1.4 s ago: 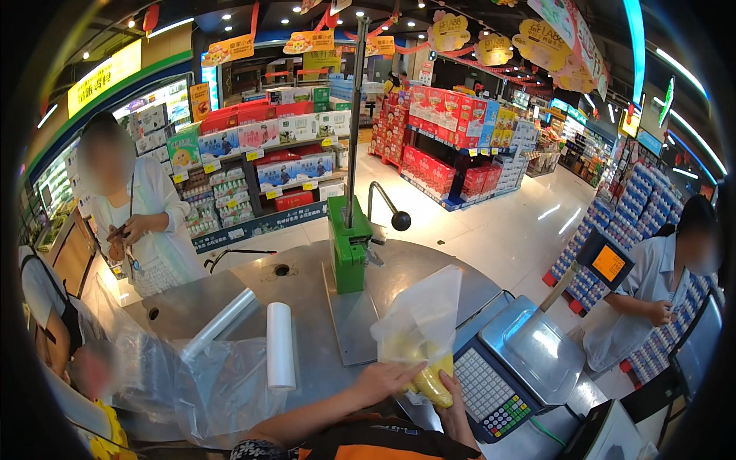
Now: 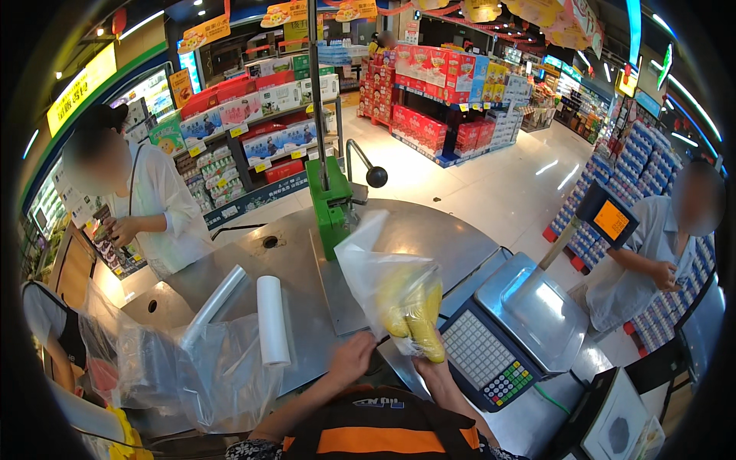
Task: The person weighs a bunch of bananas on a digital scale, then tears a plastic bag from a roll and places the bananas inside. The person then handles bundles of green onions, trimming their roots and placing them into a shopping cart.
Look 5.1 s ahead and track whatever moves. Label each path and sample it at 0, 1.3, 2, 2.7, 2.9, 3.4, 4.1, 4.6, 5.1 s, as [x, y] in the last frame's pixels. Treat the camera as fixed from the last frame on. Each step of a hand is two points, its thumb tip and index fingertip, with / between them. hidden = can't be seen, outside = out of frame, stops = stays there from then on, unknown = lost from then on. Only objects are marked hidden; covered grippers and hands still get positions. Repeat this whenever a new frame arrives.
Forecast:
bunch of yellow bananas: [412, 313] [386, 329] [369, 324] [378, 323] [378, 311] [359, 299] [365, 296] [358, 287] [369, 296]
translucent plastic bag with label: [389, 282] [372, 320] [324, 319] [381, 277] [369, 289] [357, 297] [365, 294] [356, 285] [366, 297]
left hand: [373, 347]/[375, 342] [340, 300]/[338, 297] [411, 321]/[412, 317] [343, 320]/[344, 308] [350, 348]/[352, 345] [366, 350]/[367, 344] [379, 332]/[385, 325] [359, 324]/[368, 313] [366, 291]/[373, 287]
right hand: [432, 324]/[421, 318] [402, 336]/[418, 320] [388, 334]/[396, 323] [401, 332]/[398, 325] [399, 327]/[398, 320] [371, 308]/[382, 298] [372, 306]/[373, 302] [376, 319]/[381, 308] [383, 310]/[380, 292]

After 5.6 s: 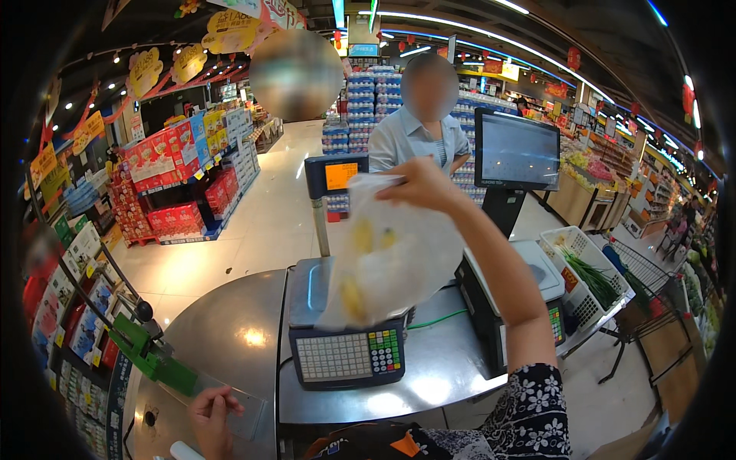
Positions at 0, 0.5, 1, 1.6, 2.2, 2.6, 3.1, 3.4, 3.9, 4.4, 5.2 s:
bunch of yellow bananas: [366, 274] [445, 220] [429, 209] hidden hidden hidden hidden hidden hidden hidden hidden
translucent plastic bag with label: [385, 253] [444, 211] [430, 203] hidden hidden hidden hidden hidden hidden hidden hidden
left hand: [216, 395]/[222, 388] [261, 389]/[266, 382] [287, 375]/[292, 371] [374, 408]/[382, 409] [502, 382]/[503, 386] [578, 358]/[581, 351] [606, 410]/[608, 413] [593, 414]/[599, 419] [596, 381]/[602, 379] [627, 299]/[633, 296] [626, 282]/[627, 277]
right hand: [383, 198]/[386, 187] [439, 178]/[446, 177] [446, 185]/[444, 185] [459, 424]/[461, 420] [524, 432]/[524, 436] [556, 453]/[562, 449] outside outside outside [601, 390]/[600, 392] [604, 339]/[601, 342]

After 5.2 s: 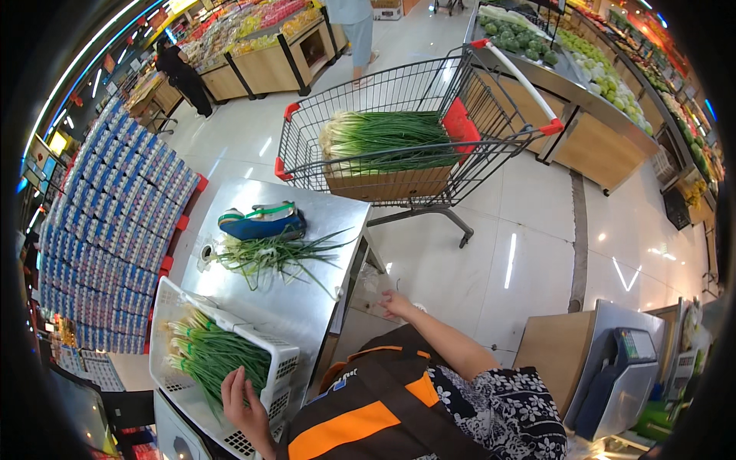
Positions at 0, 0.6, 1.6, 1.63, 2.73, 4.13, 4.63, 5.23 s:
bunch of loose green onions: hidden hidden hidden hidden hidden [371, 156] [360, 123] [229, 238]
left hand: [246, 385]/[240, 371] [291, 352]/[291, 336] [262, 379]/[256, 366] [261, 378]/[254, 365] [320, 291]/[311, 281] [305, 268]/[298, 261] [297, 268]/[291, 258] [210, 243]/[197, 243]
right hand: [375, 304]/[380, 296] [352, 297]/[353, 288] [321, 275]/[322, 271] [322, 275]/[322, 271] [317, 227]/[302, 231] [342, 169]/[341, 163] [341, 121]/[340, 115] [205, 233]/[202, 235]

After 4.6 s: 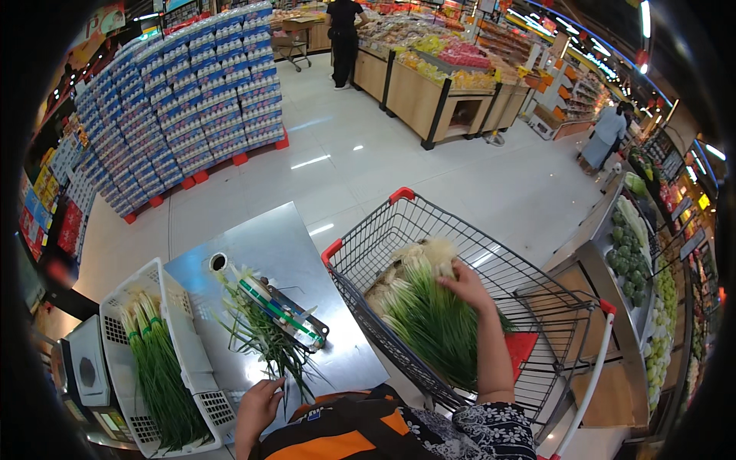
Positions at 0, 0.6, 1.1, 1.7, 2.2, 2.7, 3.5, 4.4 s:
bunch of loose green onions: [449, 297] [234, 360] [235, 365] [248, 363] [238, 369] [262, 365] [262, 364] [242, 371]
left hand: [283, 396]/[284, 382] [211, 347]/[198, 332] [163, 346]/[168, 350] [201, 355]/[200, 354] [222, 361]/[212, 368] [156, 356]/[162, 363] [173, 347]/[177, 344] [225, 359]/[228, 347]
right hand: [436, 280]/[440, 267] [211, 339]/[209, 320] [227, 384]/[219, 333] [240, 381]/[226, 343] [235, 377]/[228, 336] [251, 375]/[243, 340] [249, 365]/[249, 319] [238, 353]/[232, 346]

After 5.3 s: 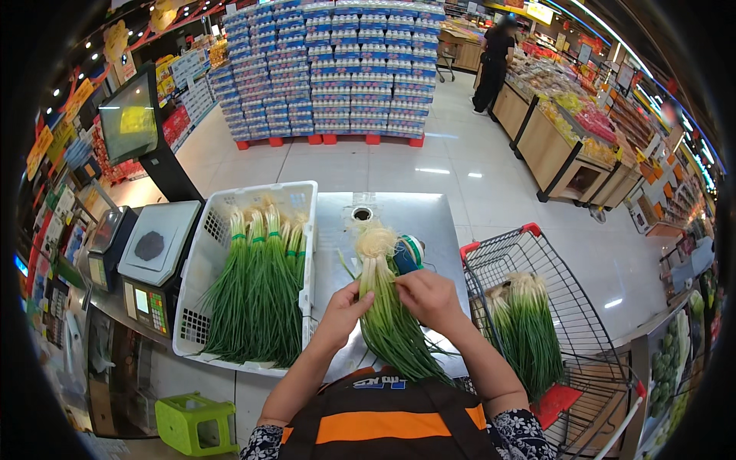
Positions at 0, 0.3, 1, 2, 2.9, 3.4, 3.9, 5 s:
bunch of loose green onions: [385, 308] [384, 309] [350, 308] [339, 308] [348, 312] [344, 307] [349, 311] [356, 309]
left hand: [373, 293]/[379, 280] [372, 288]/[375, 275] [330, 290]/[339, 279] [320, 290]/[330, 280] [330, 295]/[340, 288] [320, 286]/[332, 283] [329, 289]/[339, 288] [331, 290]/[342, 287]
right hand: [402, 289]/[402, 282] [417, 265]/[412, 265] [373, 286]/[371, 269] [344, 274]/[349, 262] [346, 236]/[357, 231] [368, 270]/[364, 262] [352, 281]/[348, 275] [378, 262]/[374, 255]

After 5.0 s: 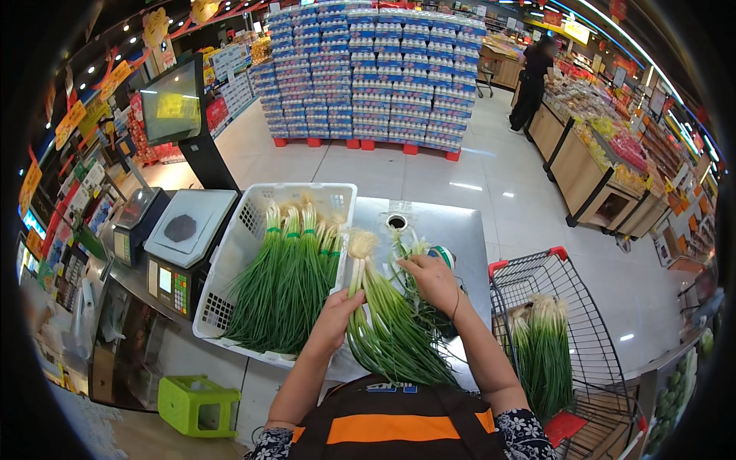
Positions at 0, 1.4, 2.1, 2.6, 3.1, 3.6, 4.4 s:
bunch of loose green onions: [383, 313] [394, 321] [400, 325] [389, 322] [369, 317] [397, 301] [399, 307]
left hand: [362, 292]/[372, 291] [386, 305]/[384, 296] [394, 310]/[392, 295] [384, 305]/[382, 296] [364, 306]/[358, 290] [375, 307]/[373, 279] [364, 275]/[358, 276]
right hand: [409, 270]/[407, 262] [390, 281]/[396, 279] [396, 282]/[405, 287] [452, 260]/[452, 273] [406, 281]/[411, 278] [385, 304]/[378, 276] [403, 324]/[391, 300]

